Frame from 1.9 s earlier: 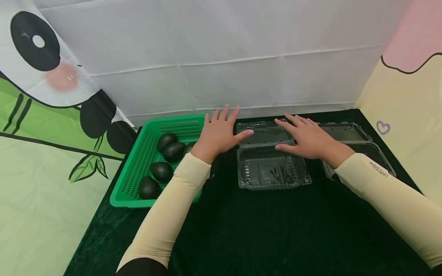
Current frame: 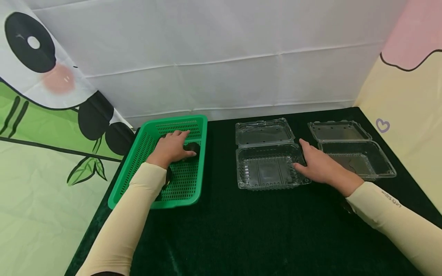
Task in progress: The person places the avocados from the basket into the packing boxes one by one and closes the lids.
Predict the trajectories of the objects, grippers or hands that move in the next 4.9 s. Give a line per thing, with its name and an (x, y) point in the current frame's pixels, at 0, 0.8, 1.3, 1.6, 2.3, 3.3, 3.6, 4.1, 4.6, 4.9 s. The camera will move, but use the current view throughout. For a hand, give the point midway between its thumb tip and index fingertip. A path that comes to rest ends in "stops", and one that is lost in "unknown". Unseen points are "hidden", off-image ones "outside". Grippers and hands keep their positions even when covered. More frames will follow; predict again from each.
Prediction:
dark avocado: (193, 150) (195, 150) (195, 151) (194, 151) (191, 144) (228, 134) (243, 139) (255, 143) (261, 152) (261, 156)
left hand: (186, 142) (191, 149) (190, 150) (190, 150) (187, 142) (223, 131) (237, 137) (251, 143) (258, 152) (257, 155)

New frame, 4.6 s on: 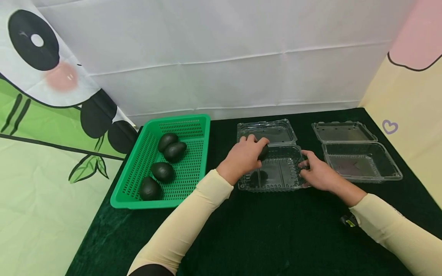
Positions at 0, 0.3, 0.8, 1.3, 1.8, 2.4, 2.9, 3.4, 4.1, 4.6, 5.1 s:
dark avocado: (262, 152) (262, 156) (261, 158) (260, 159) (260, 162) (254, 162) stops
left hand: (259, 152) (258, 155) (255, 158) (255, 160) (253, 161) (245, 140) (205, 131) (181, 138) (176, 148) stops

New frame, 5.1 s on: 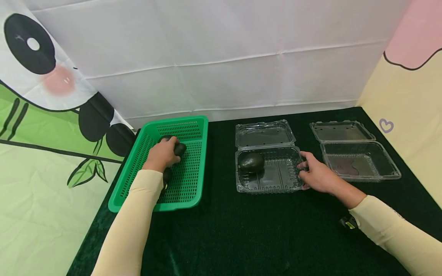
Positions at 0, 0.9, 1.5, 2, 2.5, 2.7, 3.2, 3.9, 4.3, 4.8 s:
dark avocado: (179, 150) (185, 139) (200, 131) (222, 132) (243, 136) (249, 137) (261, 142) (281, 154) (289, 157) (290, 159)
left hand: (174, 150) (180, 139) (194, 131) (215, 132) (235, 136) (241, 137) (253, 143) (274, 154) (280, 159) (280, 162)

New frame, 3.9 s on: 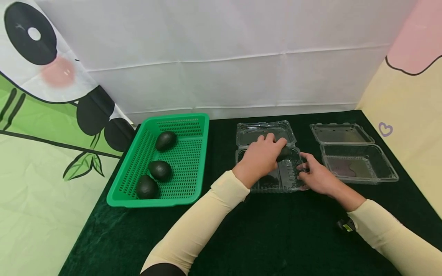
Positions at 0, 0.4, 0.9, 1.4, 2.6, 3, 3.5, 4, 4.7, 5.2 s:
dark avocado: (282, 153) (289, 157) (290, 160) (289, 162) (287, 161) (279, 163) stops
left hand: (274, 154) (280, 159) (280, 162) (280, 164) (279, 160) (262, 150) (206, 141) (178, 148) (169, 158) (164, 167)

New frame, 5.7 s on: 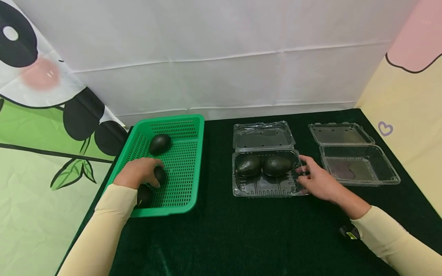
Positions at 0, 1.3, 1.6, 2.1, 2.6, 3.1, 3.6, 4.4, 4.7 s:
dark avocado: (158, 176) (166, 158) (177, 154) (202, 153) (229, 157) (253, 167) (266, 177) (273, 184) (273, 184)
left hand: (157, 176) (165, 158) (175, 153) (201, 152) (225, 156) (247, 165) (261, 175) (269, 182) (268, 183)

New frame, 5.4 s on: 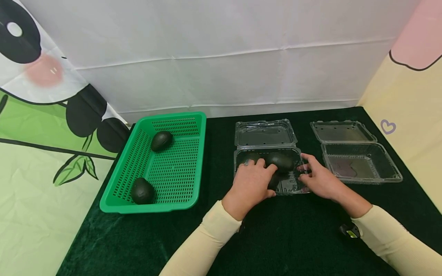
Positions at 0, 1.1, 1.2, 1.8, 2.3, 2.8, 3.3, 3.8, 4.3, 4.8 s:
right hand: (293, 164) (293, 164) (293, 164) (295, 152) (291, 142) (289, 135) (286, 136) unknown

